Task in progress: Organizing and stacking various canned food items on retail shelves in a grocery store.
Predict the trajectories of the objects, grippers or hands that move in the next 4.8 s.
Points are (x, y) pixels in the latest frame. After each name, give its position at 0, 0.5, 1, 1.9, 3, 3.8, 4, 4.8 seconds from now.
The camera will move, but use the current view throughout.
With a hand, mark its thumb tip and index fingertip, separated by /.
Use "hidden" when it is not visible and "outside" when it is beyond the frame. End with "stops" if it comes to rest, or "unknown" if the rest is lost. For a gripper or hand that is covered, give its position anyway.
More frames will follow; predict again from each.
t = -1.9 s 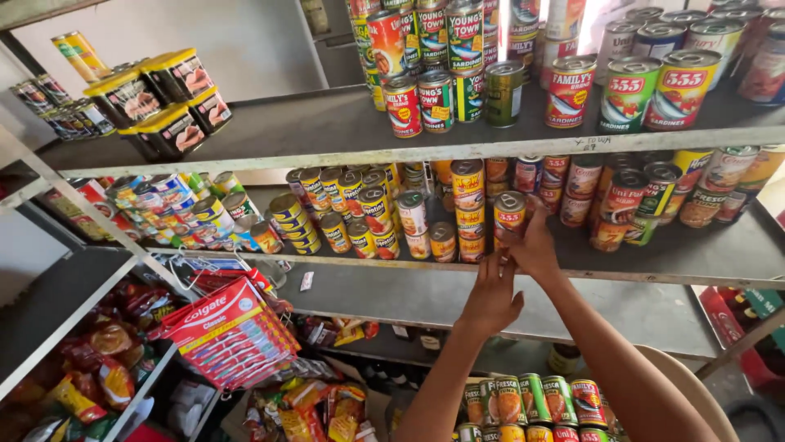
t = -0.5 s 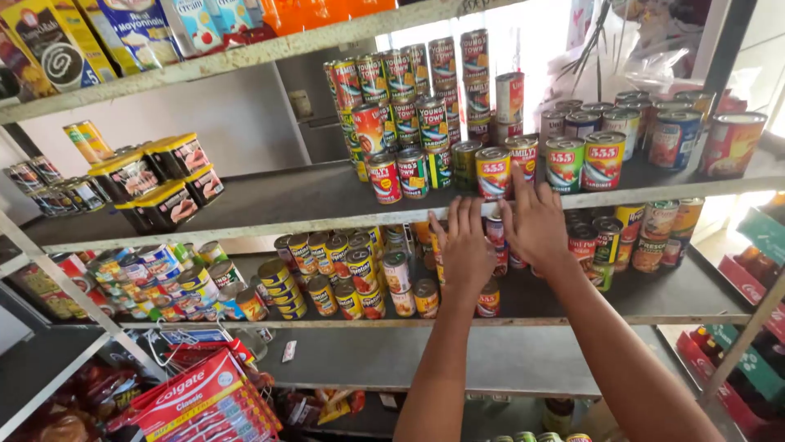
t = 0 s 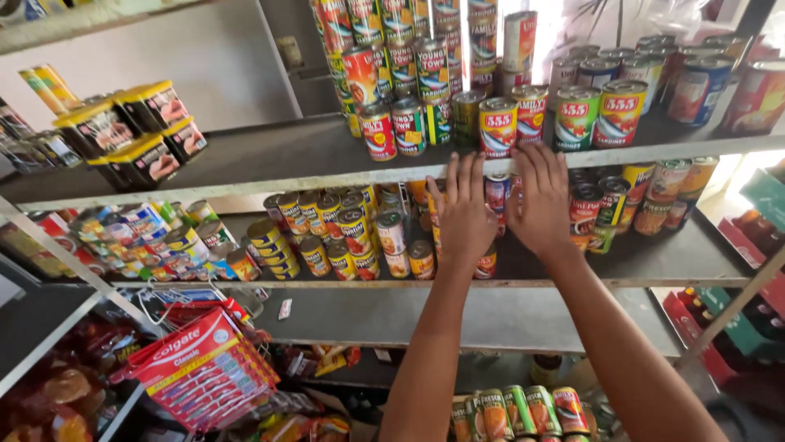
red and yellow 555 sardines can: (486, 262) (486, 262) (488, 261) (433, 124) (431, 134) stops
green 555 sardines can: (575, 119) (575, 119) (575, 119) (575, 119) (575, 119) (524, 123) stops
red and yellow 555 sardines can: (619, 114) (619, 114) (619, 114) (619, 114) (619, 114) (574, 104) (563, 102) (553, 116)
orange-red can with a yellow 7: (758, 98) (758, 98) (758, 98) (758, 98) (758, 98) (758, 98) (758, 98) outside
left hand: (489, 211)/(479, 155) (490, 316)/(480, 288) (460, 274)/(481, 270) (431, 173)/(405, 136) (440, 186)/(408, 151) (641, 136)/(629, 98) (641, 128)/(623, 101) (675, 201)/(689, 157)
right hand: (512, 190)/(515, 156) (483, 264)/(489, 249) (506, 262)/(515, 250) (422, 139)/(440, 103) (452, 175)/(449, 152) (588, 160)/(589, 132) (615, 172)/(608, 146) outside

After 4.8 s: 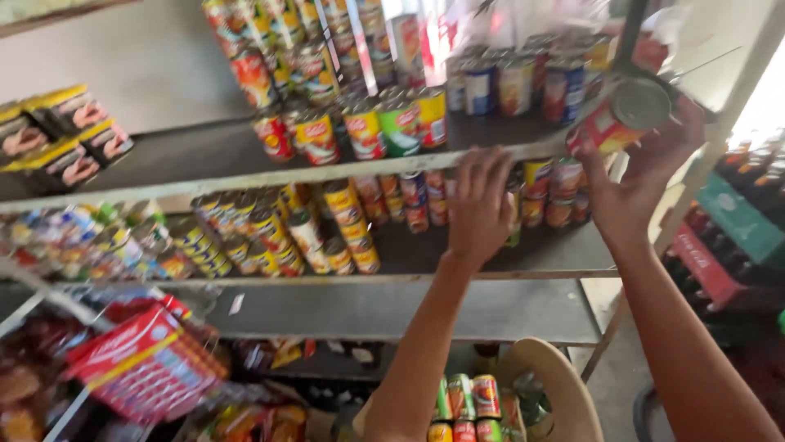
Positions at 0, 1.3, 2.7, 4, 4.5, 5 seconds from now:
orange-red can with a yellow 7: (619, 119) (396, 247) (392, 254) stops
blue and red labelled can: (563, 92) (563, 92) (548, 86) (434, 255) (426, 245) (416, 248)
left hand: (506, 196)/(508, 156) (390, 302)/(383, 265) (525, 170)/(519, 137) (426, 323)/(417, 283) (420, 313)/(408, 274) (414, 315)/(403, 274)
right hand: (583, 147)/(667, 109) (384, 258)/(404, 231) (534, 101)/(563, 55) (421, 265)/(430, 233) (418, 257)/(432, 234) (408, 264)/(424, 238)

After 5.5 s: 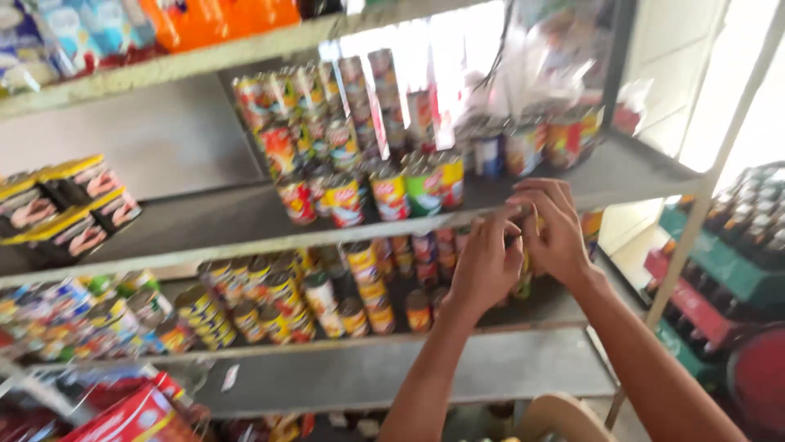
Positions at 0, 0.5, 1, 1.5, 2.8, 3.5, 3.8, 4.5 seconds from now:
white Century tuna can: (524, 149) (524, 149) (528, 142) (535, 174) (477, 289) hidden hidden hidden
red can with yellow patch: (563, 141) (563, 141) (563, 141) (563, 141) (563, 141) (563, 141) (565, 127) (618, 130)
left hand: (518, 239)/(511, 211) (546, 181)/(527, 170) (548, 183)/(515, 152) (551, 198)/(523, 153) (501, 330)/(487, 290) (546, 177)/(523, 160) (543, 181)/(535, 171) (547, 178)/(540, 171)
right hand: (530, 213)/(517, 199) (554, 158)/(555, 115) (543, 144)/(556, 129) (557, 182)/(582, 148) (494, 305)/(496, 276) (579, 161)/(585, 126) (579, 149)/(586, 99) (641, 133)/(664, 127)

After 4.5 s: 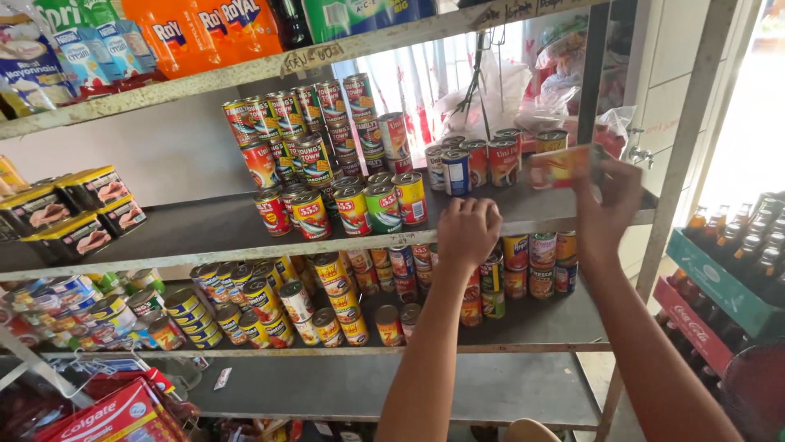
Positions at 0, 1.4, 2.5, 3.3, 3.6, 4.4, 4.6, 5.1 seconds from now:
red can with yellow patch: (564, 167) (461, 312) hidden hidden (474, 314) stops
yellow labelled can: (552, 142) (552, 142) (552, 151) (543, 170) (484, 218) (305, 294) (312, 294) (304, 292)
left hand: (495, 211)/(491, 204) (437, 341)/(431, 298) (567, 201)/(535, 162) (552, 184)/(529, 143) (488, 237)/(460, 193) (309, 301)/(294, 278) (314, 304)/(299, 283) (300, 292)/(292, 285)
right hand: (574, 174)/(597, 169) (458, 321)/(470, 289) (552, 182)/(562, 128) (548, 193)/(554, 179) (483, 242)/(494, 223) (319, 363)/(316, 336) (320, 360)/(317, 335) (324, 359)/(321, 342)

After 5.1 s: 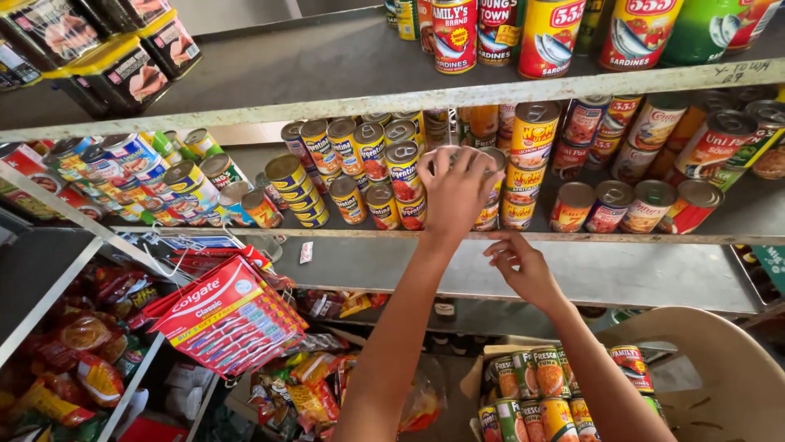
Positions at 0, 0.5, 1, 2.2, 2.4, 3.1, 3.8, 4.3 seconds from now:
yellow labelled can: (489, 173) (489, 173) hidden (519, 174) stops
left hand: (500, 173)/(488, 164) (498, 170)/(489, 168) (625, 146)/(648, 118) outside outside outside outside outside
right hand: (496, 256)/(490, 236) (495, 262)/(489, 246) (646, 182)/(633, 172) outside outside outside outside outside

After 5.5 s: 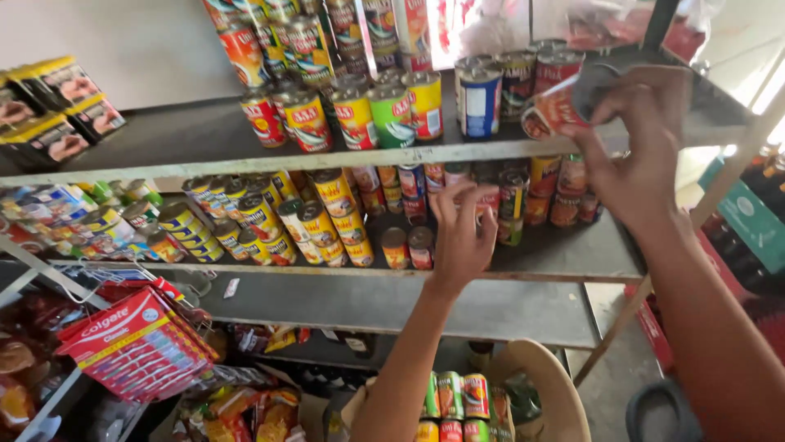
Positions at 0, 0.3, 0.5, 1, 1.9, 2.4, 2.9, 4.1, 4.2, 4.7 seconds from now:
red Uni-Pak can: (568, 106) (542, 219) (526, 246) (525, 247) (520, 245) (511, 244) (521, 252) stops
red Uni-Pak can: (558, 71) (558, 71) (558, 71) (558, 71) (558, 71) (558, 71) (558, 71) (625, 91) (624, 125) (566, 230)
left hand: (490, 211)/(491, 189) (515, 294)/(516, 266) (511, 304)/(508, 271) (507, 309)/(502, 269) (504, 317)/(500, 267) (512, 316)/(501, 267) (561, 171)/(569, 126) (565, 166)/(570, 121) (561, 167)/(560, 126) (508, 228)/(497, 197)
right hand: (570, 132)/(596, 122) (548, 232)/(563, 222) (533, 251)/(538, 241) (516, 253)/(529, 220) (521, 259)/(515, 231) (519, 258)/(528, 234) (588, 99)/(612, 57) (619, 116)/(665, 120) (618, 146)/(674, 138) (560, 244)/(590, 235)

